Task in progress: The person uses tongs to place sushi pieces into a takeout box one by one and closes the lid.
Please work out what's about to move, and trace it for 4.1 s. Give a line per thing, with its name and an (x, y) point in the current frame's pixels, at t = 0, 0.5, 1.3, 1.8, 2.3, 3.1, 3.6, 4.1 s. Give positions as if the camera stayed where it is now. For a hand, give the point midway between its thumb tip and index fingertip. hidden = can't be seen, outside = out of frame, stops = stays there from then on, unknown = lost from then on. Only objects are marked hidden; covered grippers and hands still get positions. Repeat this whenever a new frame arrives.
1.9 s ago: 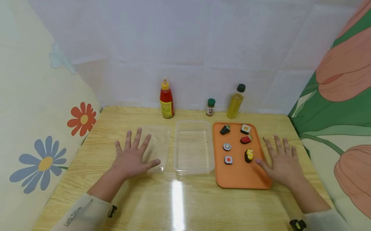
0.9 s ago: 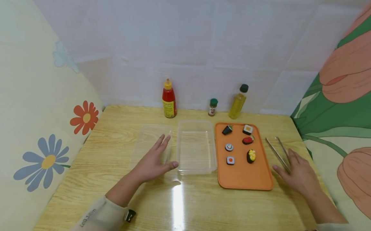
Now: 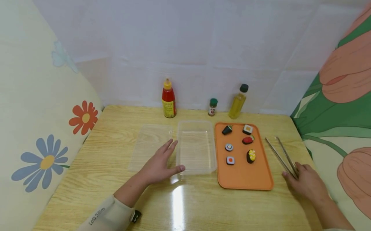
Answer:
metal tongs: (282, 157) (282, 156) (284, 156) (283, 155) (283, 148) (264, 148) (256, 156) (257, 165)
right hand: (276, 166) (278, 167) (280, 164) (279, 163) (277, 158) (258, 159) (252, 167) (252, 176)

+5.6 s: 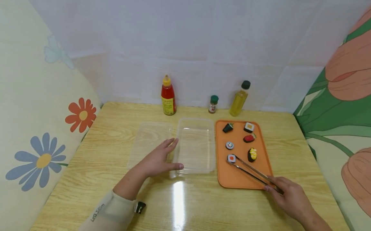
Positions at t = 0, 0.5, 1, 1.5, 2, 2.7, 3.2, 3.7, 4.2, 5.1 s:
metal tongs: (257, 175) (256, 173) (255, 166) (255, 160) (251, 152) (241, 147) (231, 144) (225, 141) (218, 138) (210, 132)
square sushi roll with red center: (231, 158) (231, 157) (229, 151) (227, 144) (223, 138) (214, 134) (205, 134) (200, 132) (194, 132) (189, 130)
right hand: (253, 182) (253, 180) (252, 174) (252, 167) (248, 160) (239, 153) (230, 150) (222, 147) (215, 145) (208, 135)

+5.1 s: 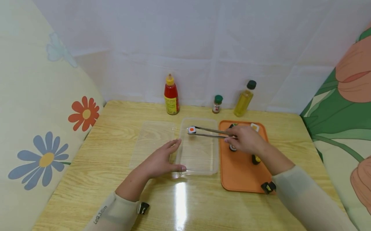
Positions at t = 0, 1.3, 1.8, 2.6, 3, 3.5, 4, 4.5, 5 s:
metal tongs: (214, 133) (211, 133) (215, 133) (223, 136) (228, 138) (236, 141) (245, 144) (255, 149) (257, 152)
right hand: (211, 136) (206, 137) (211, 137) (221, 139) (226, 142) (236, 146) (246, 151) (253, 155) (256, 157)

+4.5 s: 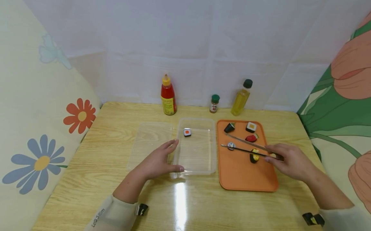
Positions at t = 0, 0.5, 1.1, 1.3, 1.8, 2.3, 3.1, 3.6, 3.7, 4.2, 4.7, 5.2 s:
metal tongs: (253, 148) (255, 151) (256, 151) (256, 151) (256, 151) (256, 150) (255, 144) (253, 140) (252, 139) (243, 138) (232, 138) (223, 138)
round white sushi roll: (231, 146) (231, 146) (231, 146) (231, 146) (231, 146) (230, 144) (227, 139) (223, 135) (222, 135) (213, 135) (204, 137) (197, 138)
right hand: (251, 154) (254, 156) (255, 156) (255, 156) (255, 156) (255, 155) (254, 149) (252, 145) (251, 145) (242, 142) (230, 141) (222, 140)

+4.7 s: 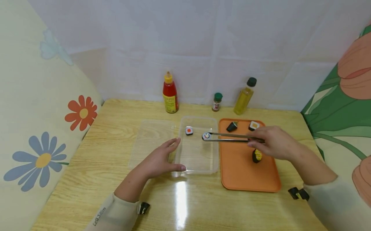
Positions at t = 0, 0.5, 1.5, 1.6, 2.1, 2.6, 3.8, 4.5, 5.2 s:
metal tongs: (235, 138) (226, 138) (213, 137) (213, 138) (211, 137) (211, 137) (225, 135) (240, 135) (252, 136)
round white sushi roll: (206, 137) (199, 138) (190, 140) stops
right hand: (233, 141) (224, 140) (210, 138) (209, 138) (207, 138) (207, 137) (223, 137) (239, 139) (251, 141)

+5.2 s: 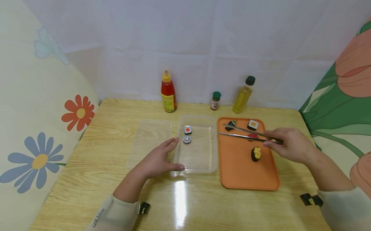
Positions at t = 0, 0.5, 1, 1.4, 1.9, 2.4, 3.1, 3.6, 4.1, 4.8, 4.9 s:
metal tongs: (251, 135) (257, 136) (260, 137) (260, 136) (257, 133) (254, 133) (252, 134) (253, 132) (252, 131) (249, 132) (248, 132)
black cone sushi hand roll: (231, 126) (231, 126) (231, 126) (231, 126) (231, 126) (231, 126) (231, 126) (232, 123) (227, 122) (221, 122) (220, 122)
right hand: (250, 140) (256, 142) (258, 142) (257, 140) (255, 138) (250, 139) (249, 139) (250, 139) (250, 139) (246, 138) (246, 139)

